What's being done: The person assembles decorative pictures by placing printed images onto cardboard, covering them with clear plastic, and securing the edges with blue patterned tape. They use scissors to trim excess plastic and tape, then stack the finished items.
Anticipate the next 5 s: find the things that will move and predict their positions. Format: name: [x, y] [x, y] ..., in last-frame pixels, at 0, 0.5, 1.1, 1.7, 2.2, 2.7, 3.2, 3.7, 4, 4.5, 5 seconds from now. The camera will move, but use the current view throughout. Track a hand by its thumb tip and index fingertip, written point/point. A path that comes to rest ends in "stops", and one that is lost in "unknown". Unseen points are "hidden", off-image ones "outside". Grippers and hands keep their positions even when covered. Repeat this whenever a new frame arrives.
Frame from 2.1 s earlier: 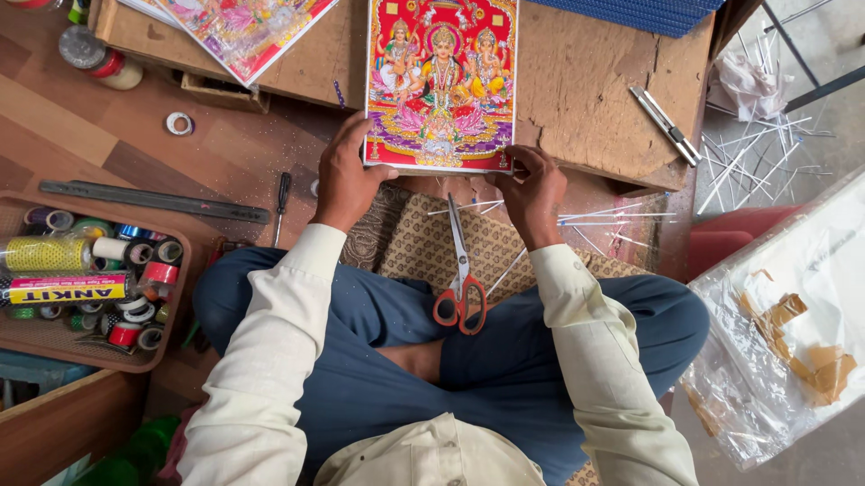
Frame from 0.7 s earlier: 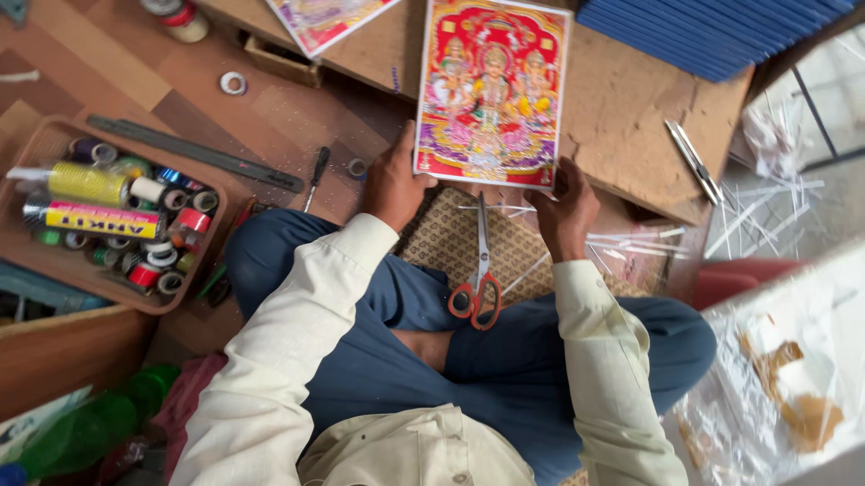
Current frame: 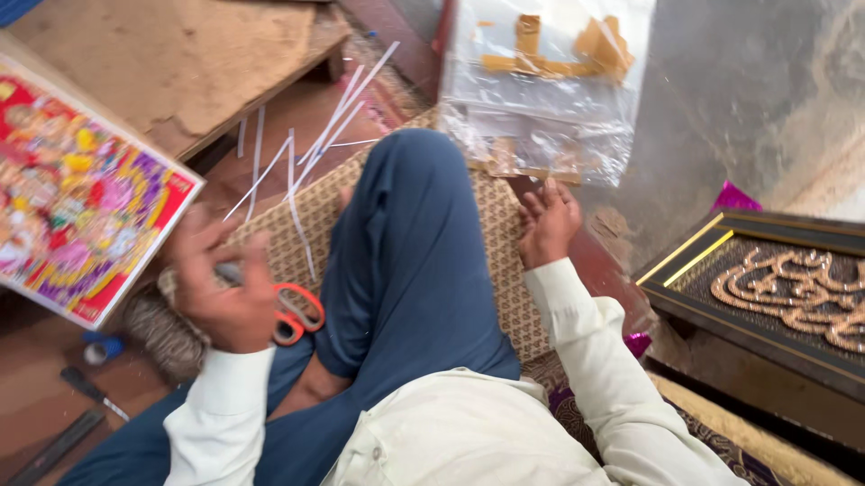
clear plastic sheet: hidden hidden hidden hidden hidden hidden [542, 49] [528, 119] [446, 202] [92, 147] [25, 174]
left hand: [258, 243]/[214, 224] [487, 157]/[484, 118] [506, 146]/[499, 147] [503, 140]/[502, 144] [504, 131]/[503, 133] [504, 126]/[503, 130] [509, 122]/[503, 119] [499, 132]/[479, 116] [395, 216]/[390, 196] outside outside
right hand: [554, 174]/[552, 175] [491, 203]/[484, 204] [481, 73]/[484, 60] outside outside outside [506, 54]/[517, 42] [478, 205]/[487, 199] [344, 335]/[351, 323] [317, 220]/[308, 183] [170, 111]/[162, 96]

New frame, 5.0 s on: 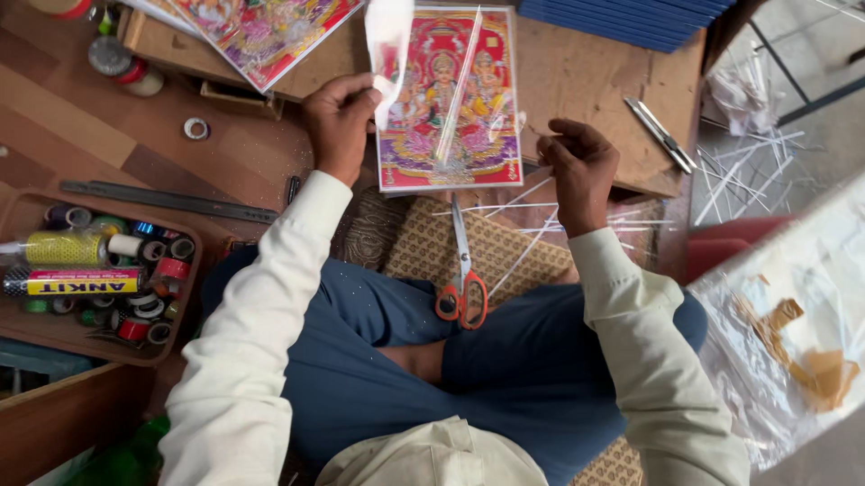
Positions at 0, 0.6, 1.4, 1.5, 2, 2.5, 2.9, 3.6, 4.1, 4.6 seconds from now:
colorful deity picture on cardboard: [447, 99] [447, 99] [444, 118] [443, 116] [443, 112] [445, 112] [445, 113] [445, 112] [444, 99] [446, 98]
clear plastic sheet: [447, 89] [451, 125] [448, 118] [447, 116] [447, 115] [448, 114] [446, 115] [444, 112] [445, 102] [450, 100]
left hand: [375, 95]/[374, 82] [385, 120]/[372, 111] [391, 200]/[386, 174] [390, 198]/[385, 170] [392, 196]/[384, 170] [393, 197]/[384, 170] [391, 199]/[384, 170] [388, 199]/[381, 172] [393, 200]/[386, 172] [395, 199]/[386, 171]
right hand: [549, 139]/[552, 127] [525, 161]/[535, 151] [508, 198]/[514, 163] [506, 198]/[513, 162] [506, 196]/[515, 163] [504, 197]/[518, 165] [504, 198]/[516, 165] [506, 183]/[528, 156] [512, 81]/[532, 46] [515, 82]/[528, 46]

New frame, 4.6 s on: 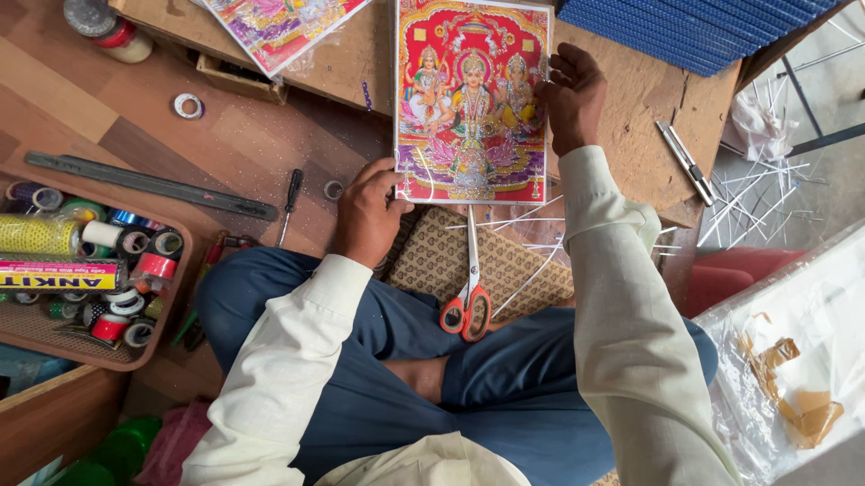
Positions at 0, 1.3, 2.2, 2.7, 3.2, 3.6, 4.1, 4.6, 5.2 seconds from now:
colorful deity picture on cardboard: [473, 101] [471, 120] [471, 112] [472, 114] [469, 115] [465, 121] [479, 132] stops
clear plastic sheet: [473, 101] [471, 123] [471, 114] [473, 116] [469, 117] [465, 123] [479, 132] stops
orange-handled scissors: [473, 281] [473, 281] [473, 281] [473, 281] [473, 281] [473, 281] [466, 281] [461, 294] [445, 295]
roll of blue patterned tape: [333, 190] [333, 190] [333, 190] [333, 190] [333, 190] [333, 190] [333, 190] [340, 180] [466, 298]
left hand: [407, 203]/[401, 174] [405, 204]/[400, 175] [407, 199]/[400, 170] [408, 201]/[403, 171] [410, 204]/[405, 170] [423, 273]/[420, 251] [319, 171]/[305, 163] [335, 174]/[335, 168] [446, 301]/[453, 301]
right hand: [542, 87]/[560, 49] [507, 212]/[520, 172] [503, 199]/[512, 179] [504, 199]/[513, 177] [507, 200]/[515, 176] [503, 203]/[521, 170] [460, 260]/[464, 237] [422, 274]/[421, 251] [473, 276]/[460, 249]

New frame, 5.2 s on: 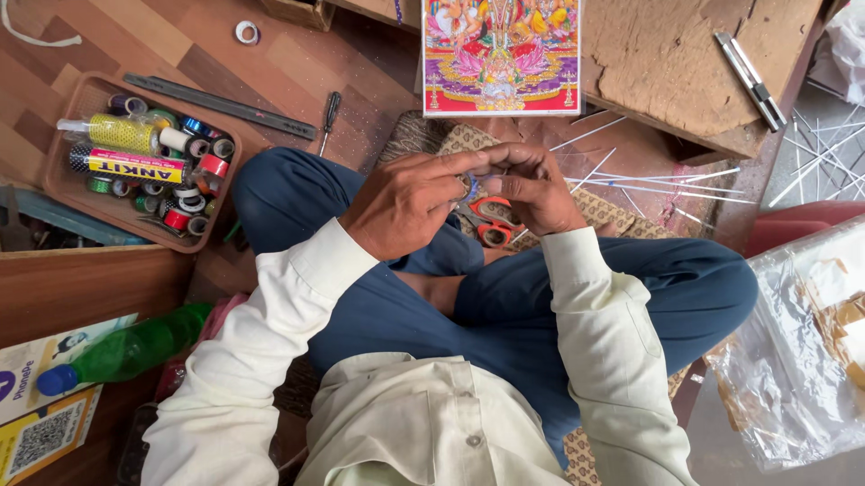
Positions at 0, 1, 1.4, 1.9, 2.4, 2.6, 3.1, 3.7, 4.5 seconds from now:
roll of blue patterned tape: [469, 185] [399, 142] [391, 134] [391, 131] [394, 134] [404, 138] [400, 129] [403, 136] [410, 139]
left hand: [453, 194]/[460, 193] [432, 154]/[407, 153] [423, 142]/[404, 136] [421, 136]/[420, 134] [426, 138]/[420, 136] [431, 142]/[419, 138] [430, 131]/[423, 133] [428, 130]/[425, 135] [435, 131]/[434, 135]
right hand: [490, 185]/[478, 158] [584, 141]/[583, 150] [591, 141]/[586, 151] [589, 139]/[582, 149] [591, 136]/[589, 149] [593, 132]/[591, 148] [593, 131]/[590, 148] [589, 132]/[587, 150] [531, 133]/[559, 110]

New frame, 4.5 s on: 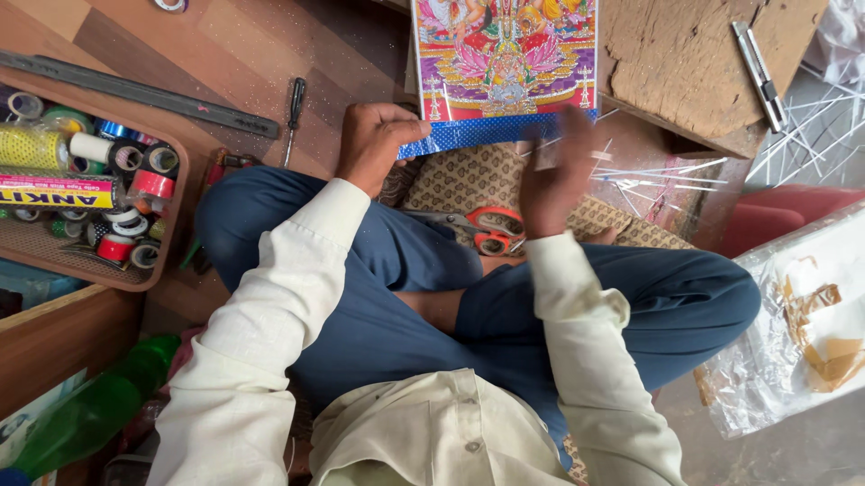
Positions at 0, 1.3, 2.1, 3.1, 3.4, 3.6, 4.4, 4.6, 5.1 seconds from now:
clear plastic sheet: [507, 27] [503, 23] [509, 34] [504, 32] [505, 35] [505, 36] [522, 58] [528, 64] [535, 67]
roll of blue patterned tape: [399, 140] [401, 137] [409, 135] [417, 130] [419, 132] [418, 132] [427, 138] stops
left hand: [424, 126]/[421, 128] [428, 124]/[427, 123] [435, 121]/[430, 120] [432, 126]/[444, 96] [432, 130]/[444, 96] [432, 130]/[444, 96] [437, 139]/[453, 110] stops
right hand: [532, 127]/[565, 105] [578, 114]/[583, 101] [493, 242]/[489, 218] [452, 254]/[443, 231] [456, 255]/[451, 225] [454, 257]/[454, 224] [462, 261]/[447, 239] stops

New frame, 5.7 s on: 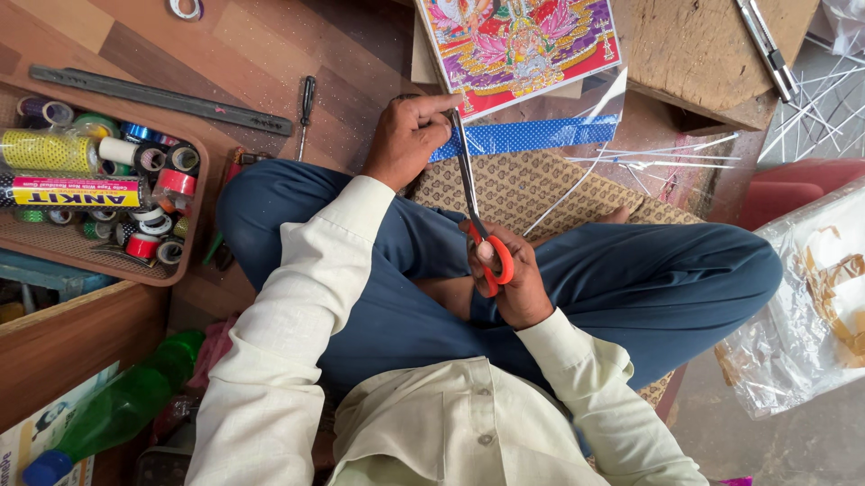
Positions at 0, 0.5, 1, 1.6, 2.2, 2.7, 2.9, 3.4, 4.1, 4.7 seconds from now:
colorful deity picture on cardboard: [515, 16] [516, 18] [515, 18] [512, 24] [506, 19] [506, 14] [508, 25] [513, 38] [517, 56] [509, 46]
clear plastic sheet: [541, 47] [542, 50] [543, 52] [553, 66] [549, 65] [554, 62] [553, 65] [553, 74] [556, 79] [559, 77]
orange-handled scissors: [477, 224] [481, 220] [477, 219] [500, 244] [496, 251] [495, 251] [492, 256] stops
roll of blue patterned tape: [430, 131] [429, 131] [431, 132] [440, 140] [439, 141] [445, 145] stops
small scrap of blue tape: hidden hidden hidden hidden [472, 202] [472, 202] [472, 202] hidden hidden [596, 211]
left hand: [442, 128]/[461, 95] [444, 124]/[459, 97] [442, 127]/[459, 99] [452, 131]/[471, 104] [455, 141]/[468, 99] [459, 147]/[479, 99] stops
right hand: [484, 247]/[462, 228] [490, 238]/[464, 224] [484, 245]/[455, 226] [483, 272]/[504, 228] [502, 299]/[511, 251] [494, 261]/[508, 254] [498, 273]/[506, 257] [469, 203]/[469, 195] [469, 198]/[469, 195] [604, 215]/[602, 208]

